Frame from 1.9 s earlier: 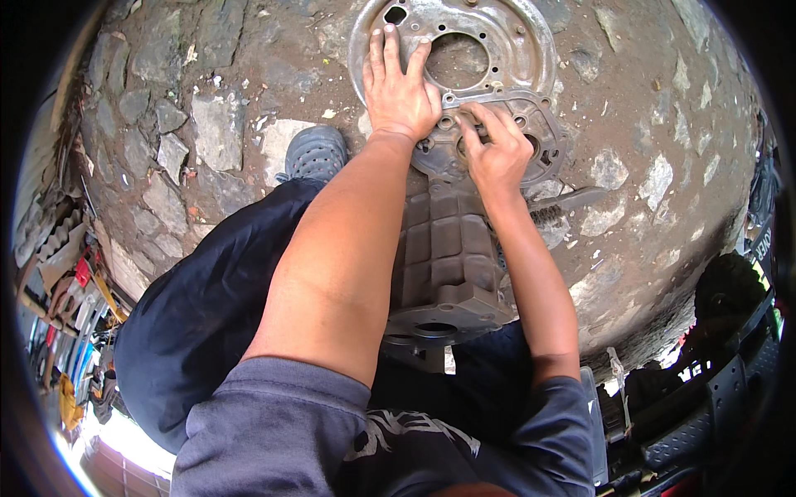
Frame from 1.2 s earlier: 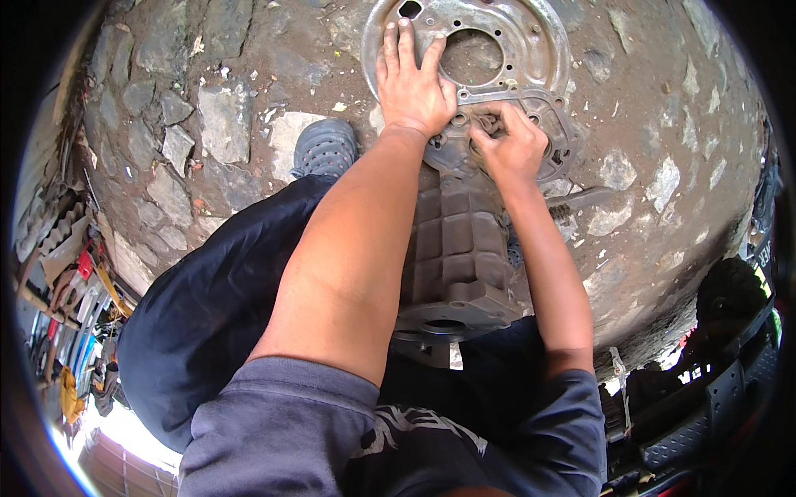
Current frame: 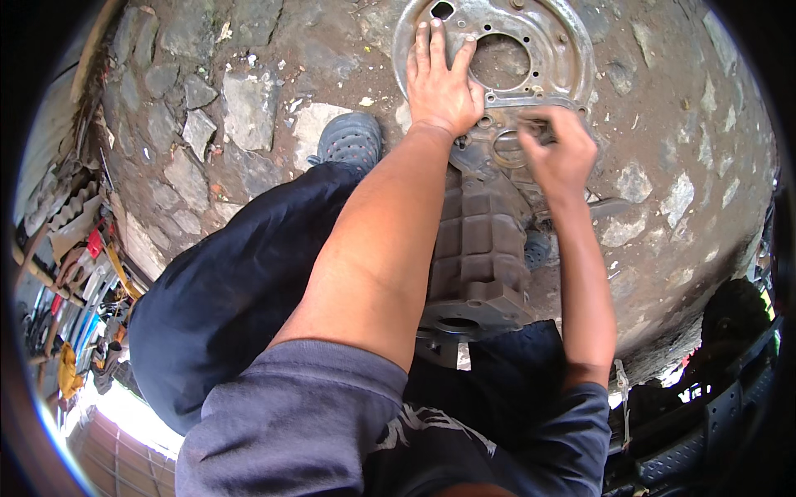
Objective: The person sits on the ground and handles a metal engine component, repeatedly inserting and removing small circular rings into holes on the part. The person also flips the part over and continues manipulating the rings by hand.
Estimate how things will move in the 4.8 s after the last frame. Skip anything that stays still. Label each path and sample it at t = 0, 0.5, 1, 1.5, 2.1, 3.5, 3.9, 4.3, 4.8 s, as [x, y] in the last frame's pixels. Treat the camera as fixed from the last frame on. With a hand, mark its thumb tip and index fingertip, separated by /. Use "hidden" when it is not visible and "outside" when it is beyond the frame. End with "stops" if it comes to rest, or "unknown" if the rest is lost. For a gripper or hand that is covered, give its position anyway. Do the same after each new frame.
small thin metal tool: [534, 127] [526, 129] [523, 123] [515, 132] [513, 135] [511, 135] [512, 133] [511, 126] [507, 125]
right hand: [525, 125]/[534, 112] [528, 133]/[537, 116] [510, 120]/[519, 109] [507, 124]/[513, 117] [505, 127]/[510, 119] [502, 125]/[510, 120] [504, 127]/[512, 124] [500, 123]/[509, 117] [499, 116]/[509, 114]

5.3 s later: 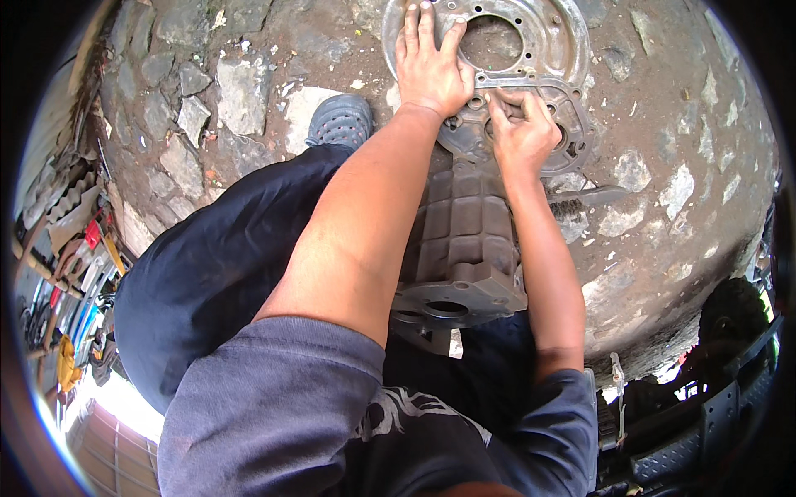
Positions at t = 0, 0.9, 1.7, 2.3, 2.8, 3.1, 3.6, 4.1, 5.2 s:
small thin metal tool: [504, 107] [504, 111] [504, 107] [510, 104] [506, 111] [506, 108] [507, 107] [546, 118] [559, 420]
left hand: [461, 62]/[459, 20] [462, 62]/[460, 18] [462, 61]/[460, 19] [464, 61]/[462, 18] [462, 63]/[461, 18] [462, 63]/[460, 19] [463, 61]/[461, 17] [462, 55]/[459, 12] outside/[533, 496]
right hand: [493, 101]/[504, 99] [493, 104]/[503, 100] [492, 99]/[503, 96] [496, 98]/[508, 97] [491, 103]/[505, 102] [490, 98]/[503, 98] [491, 100]/[505, 100] [533, 118]/[549, 110] [534, 429]/[579, 407]

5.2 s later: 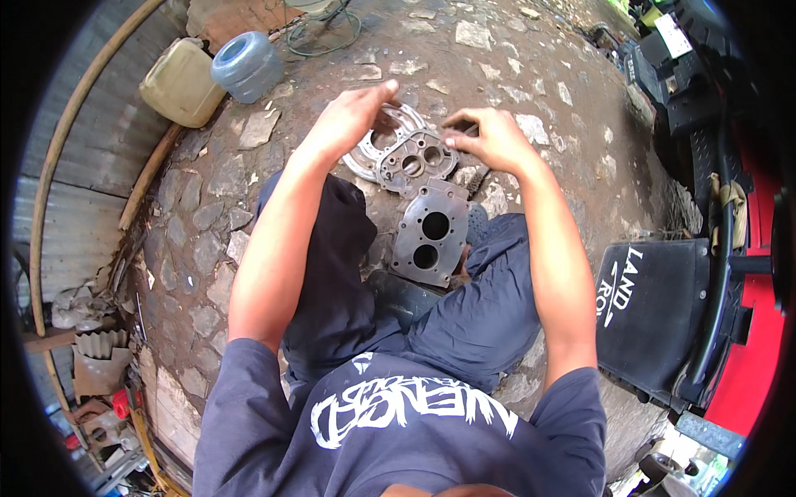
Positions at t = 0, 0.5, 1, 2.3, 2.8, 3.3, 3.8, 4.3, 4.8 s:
ribbed metal gearbox housing: [429, 232] [429, 232] [429, 232] [429, 232] [429, 232] [429, 232] [429, 232] [441, 221] [434, 226]
cast metal cover with two bores: [417, 162] [417, 162] [417, 162] [435, 180] [437, 177] [435, 167] [418, 164] stops
small thin metal tool: [455, 133] [469, 84] [502, 98] hidden hidden hidden [472, 92] hidden hidden
left hand: [401, 86]/[404, 97] [413, 97]/[397, 95] [428, 100]/[414, 95] [438, 173]/[435, 158] [433, 167]/[435, 157] [428, 163]/[426, 155] [442, 168]/[430, 128] [435, 250]/[414, 220] [414, 246]/[407, 221]
right hand: [452, 141]/[452, 124] [451, 87]/[456, 78] [488, 102]/[495, 89] [462, 202]/[465, 189] [461, 203]/[463, 193] [468, 167]/[466, 162] [460, 96]/[461, 75] [445, 214]/[452, 201] [433, 218]/[441, 208]

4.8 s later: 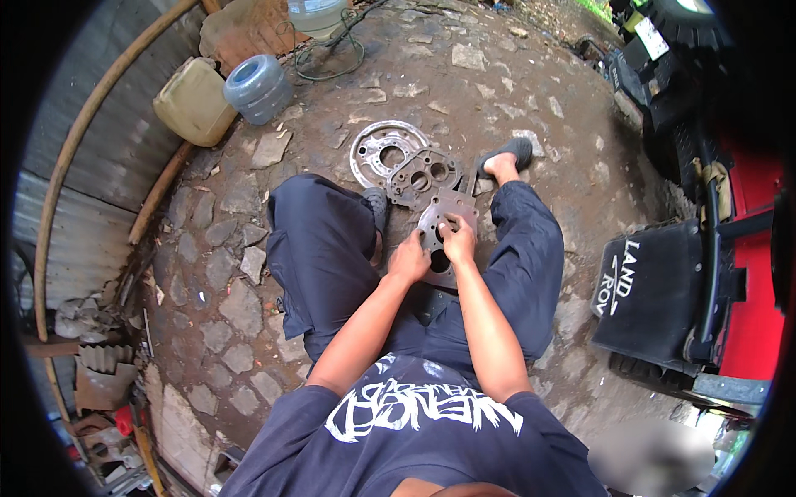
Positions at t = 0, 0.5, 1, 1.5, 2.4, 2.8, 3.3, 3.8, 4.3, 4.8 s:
ribbed metal gearbox housing: [443, 232] [436, 244] [437, 244] [437, 245] [436, 247] [436, 245] [436, 242] [440, 241] [436, 239] [429, 241]
left hand: [426, 251]/[418, 228] [415, 257]/[411, 229] [420, 249]/[409, 239] [419, 243]/[413, 236] [416, 240]/[411, 241] [414, 239]/[410, 238] [414, 236]/[409, 239] [416, 241]/[405, 238] [408, 239]/[400, 235] [404, 230]/[401, 228]
right hand: [441, 224]/[448, 215] [437, 220]/[444, 212] [432, 216]/[438, 208] [436, 218]/[439, 213] [434, 229]/[435, 223] [434, 217]/[437, 210] [439, 216]/[445, 211] [461, 209]/[469, 202] [463, 195]/[472, 195] [440, 195]/[447, 188]

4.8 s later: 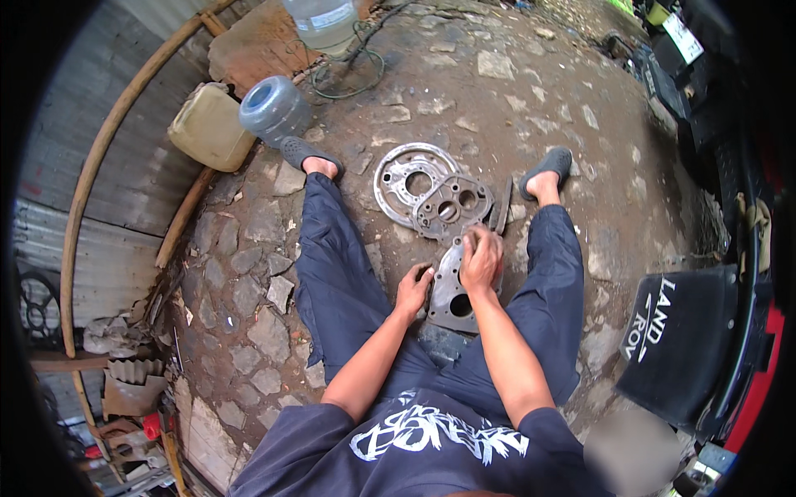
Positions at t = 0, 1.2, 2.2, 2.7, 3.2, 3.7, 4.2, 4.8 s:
ribbed metal gearbox housing: [456, 283] [458, 272] [462, 275] [472, 281] [485, 289] [488, 285] [494, 283] [499, 282]
left hand: [431, 268]/[428, 264] [390, 209]/[374, 218] [429, 220]/[415, 221] [430, 224]/[418, 217] [446, 210]/[420, 217] [438, 205]/[421, 215] [435, 207]/[440, 210] [431, 215]/[440, 216]
right hand: [468, 236]/[475, 228] [448, 235]/[456, 236] [460, 232]/[467, 232] [508, 232]/[508, 237] [536, 232]/[530, 237] [539, 219]/[537, 225] [554, 234]/[553, 242] [549, 243]/[552, 254]

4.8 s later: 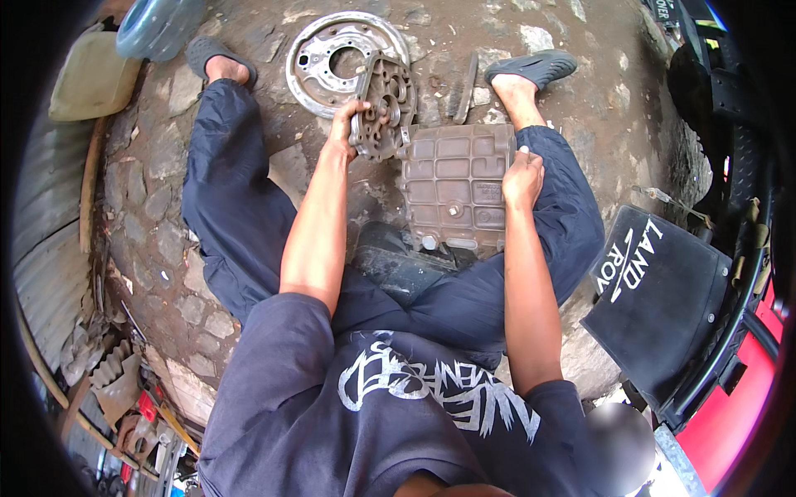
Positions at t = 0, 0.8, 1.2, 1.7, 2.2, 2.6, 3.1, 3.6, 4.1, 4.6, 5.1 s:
ribbed metal gearbox housing: [458, 185] [434, 184] [421, 192] [423, 188] [408, 189] [414, 193] [414, 201] [427, 200] [441, 185] [480, 178] [478, 179]
cast metal cover with two bores: [383, 107] [386, 97] [385, 94] [385, 94] [385, 94] [385, 94] [385, 94] [385, 94] [385, 94] [385, 94] [431, 78]
left hand: [367, 102]/[379, 102] [351, 108]/[334, 102] [400, 151]/[382, 126] [407, 159]/[388, 150] [380, 158]/[370, 168] [378, 156]/[369, 156] [370, 173]/[362, 178] [412, 166]/[402, 146] [473, 160]/[462, 136] [440, 146]/[429, 124] [432, 73]/[407, 68]
right hand: [525, 148]/[525, 158] [493, 135]/[498, 142] [461, 122]/[454, 131] [471, 145]/[456, 152] [455, 148]/[447, 151] [466, 128]/[462, 132] [364, 150]/[378, 145] [405, 141]/[420, 144] [482, 127]/[486, 129] [543, 145]/[534, 144] [535, 141]/[536, 144]

